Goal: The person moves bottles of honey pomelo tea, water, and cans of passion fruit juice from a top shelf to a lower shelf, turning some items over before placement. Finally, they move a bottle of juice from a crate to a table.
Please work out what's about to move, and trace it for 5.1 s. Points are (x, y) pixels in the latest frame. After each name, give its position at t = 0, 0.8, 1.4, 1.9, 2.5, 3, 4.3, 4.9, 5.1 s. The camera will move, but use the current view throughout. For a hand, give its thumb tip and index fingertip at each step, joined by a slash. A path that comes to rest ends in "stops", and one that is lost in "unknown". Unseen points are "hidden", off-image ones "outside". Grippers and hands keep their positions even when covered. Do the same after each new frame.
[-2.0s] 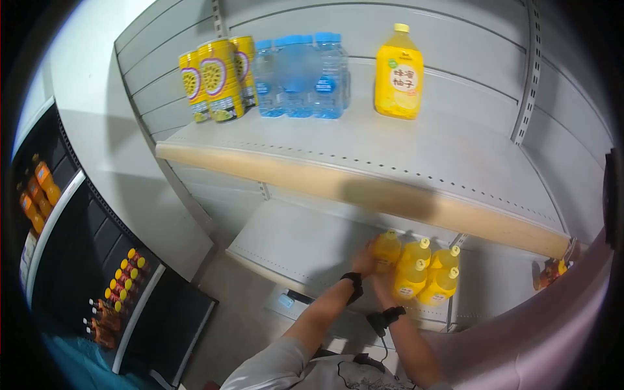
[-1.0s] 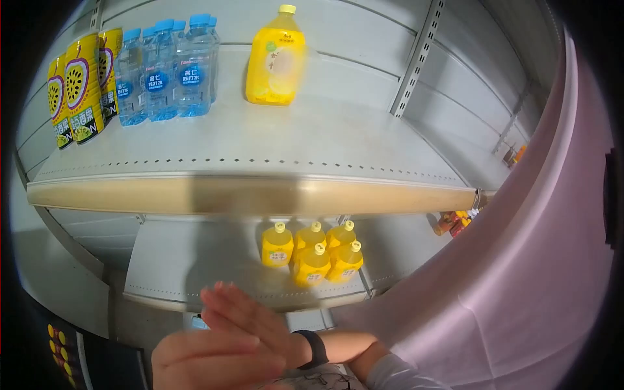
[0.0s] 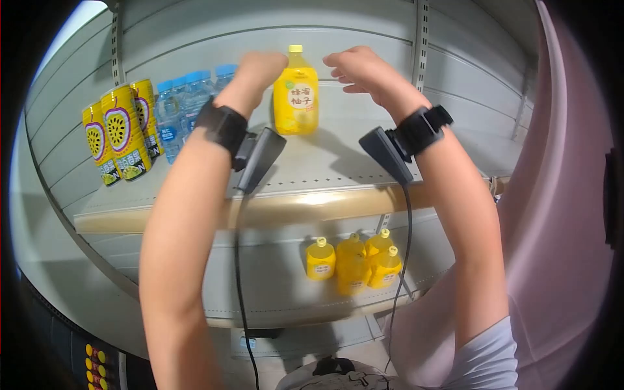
yellow honey pomelo tea bottle: (295, 96) (295, 94) (288, 79) outside (441, 281) (357, 284) (322, 278) stops
left hand: (287, 60)/(281, 67) (298, 83)/(293, 87) (278, 63)/(278, 67) (308, 15)/outside (418, 324)/(430, 313) (344, 303)/(333, 280) (318, 290)/(307, 278) stops
right hand: (326, 57)/(331, 64) (298, 90)/(305, 91) (298, 82)/(304, 79) (346, 35)/(350, 10) (409, 283)/(426, 269) (362, 303)/(366, 293) (332, 289)/(338, 274) (335, 288)/(338, 278) (337, 288)/(338, 283)

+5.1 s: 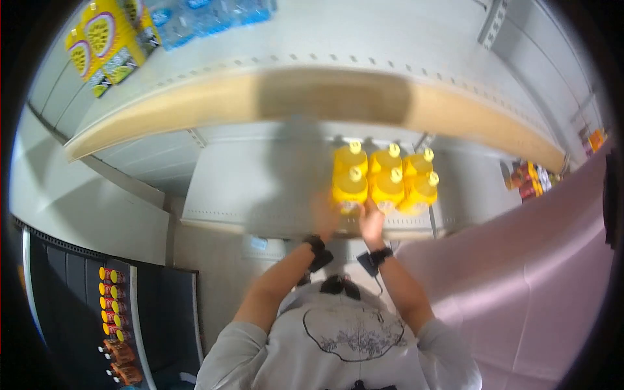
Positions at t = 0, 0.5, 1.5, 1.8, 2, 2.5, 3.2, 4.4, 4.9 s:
clear water bottle with blue cap: (249, 6) (249, 6) (249, 6) (249, 6) outside outside outside (155, 174) (280, 198)
left hand: (341, 205)/(332, 189) (330, 204)/(327, 186) outside outside outside outside outside (132, 251)/(80, 230) (271, 221)/(258, 200)
right hand: (362, 206)/(365, 200) (356, 227)/(357, 218) outside outside outside outside outside (175, 254)/(133, 178) (288, 225)/(298, 192)

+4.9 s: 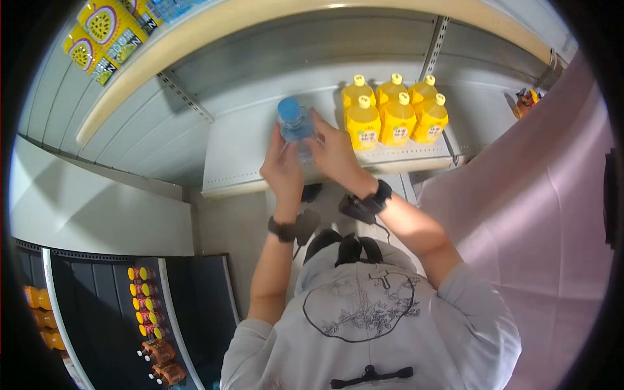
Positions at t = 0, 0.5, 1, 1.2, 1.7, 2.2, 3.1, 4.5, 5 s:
clear water bottle with blue cap: (296, 127) (319, 129) (326, 117) (326, 114) (329, 109) (323, 111) stops
left hand: (292, 145)/(276, 126) (311, 137)/(307, 124) (317, 121)/(312, 112) (314, 118)/(309, 110) (317, 112)/(313, 105) (302, 105)/(295, 94) unknown
right hand: (308, 143)/(312, 111) (323, 135)/(326, 118) (324, 123)/(334, 107) (326, 122)/(333, 107) (319, 114)/(333, 106) (318, 126)/(320, 103) unknown

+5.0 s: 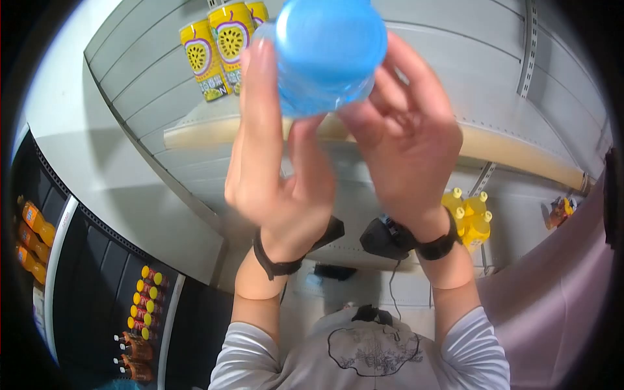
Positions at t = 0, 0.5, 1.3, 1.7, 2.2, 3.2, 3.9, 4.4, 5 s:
clear water bottle with blue cap: (324, 63) (342, 218) (366, 228) (367, 217) (370, 202) stops
left hand: (296, 115)/(252, 61) (335, 236)/(321, 213) (360, 234)/(360, 217) (361, 222)/(360, 208) (366, 208)/(364, 195) (357, 199)/(362, 192) (433, 377)/(437, 251) outside/(432, 285) (259, 8)/outside
right hand: (343, 111)/(377, 34) (359, 240)/(373, 199) (369, 232)/(377, 214) (371, 222)/(377, 207) (373, 210)/(378, 198) (349, 236)/(361, 213) (353, 327)/(347, 322) (343, 322)/(329, 318) outside/(325, 6)

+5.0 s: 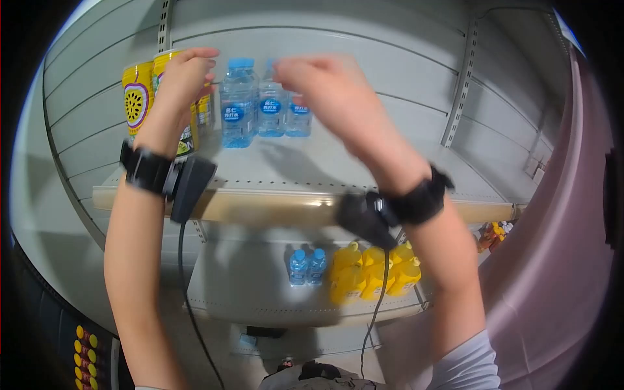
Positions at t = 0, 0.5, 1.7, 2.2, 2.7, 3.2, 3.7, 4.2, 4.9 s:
clear water bottle with blue cap: (238, 105) (237, 104) (142, 219) (253, 287) (277, 285) (277, 275) (281, 264) stops
left hand: (208, 65)/(217, 54) (231, 82)/(224, 85) (169, 247)/(109, 193) (249, 301)/(233, 285) (272, 292)/(267, 276) (272, 281)/(268, 268) (276, 271)/(272, 260) (277, 271)/(272, 258) (270, 275)/(261, 260)
right hand: (278, 72)/(277, 77) (247, 88)/(257, 88) (188, 300)/(174, 194) (272, 303)/(276, 274) (285, 291)/(288, 281) (284, 281)/(287, 279) (286, 271)/(291, 274) (286, 272)/(291, 274) (281, 288)/(287, 283)

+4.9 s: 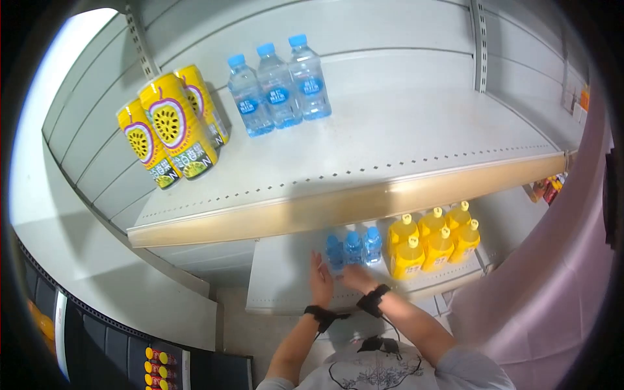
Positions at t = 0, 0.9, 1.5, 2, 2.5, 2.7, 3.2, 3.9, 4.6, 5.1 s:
clear water bottle with blue cap: (309, 80) (309, 80) (309, 80) (308, 80) (319, 57) (305, 8) outside (344, 289) (376, 267) (377, 260)
left hand: (323, 265)/(312, 252) (294, 29)/(302, 27) (300, 49)/(297, 54) (304, 67)/(306, 76) (309, 47)/(294, 29) outside unknown
right hand: (337, 276)/(343, 269) (320, 40)/(357, 50) (325, 40)/(336, 47) (307, 72)/(320, 71) (320, 45)/(336, 47) outside/(328, 0) (410, 5)/outside (371, 314)/(379, 280) (381, 278)/(385, 268) (381, 271)/(387, 255)

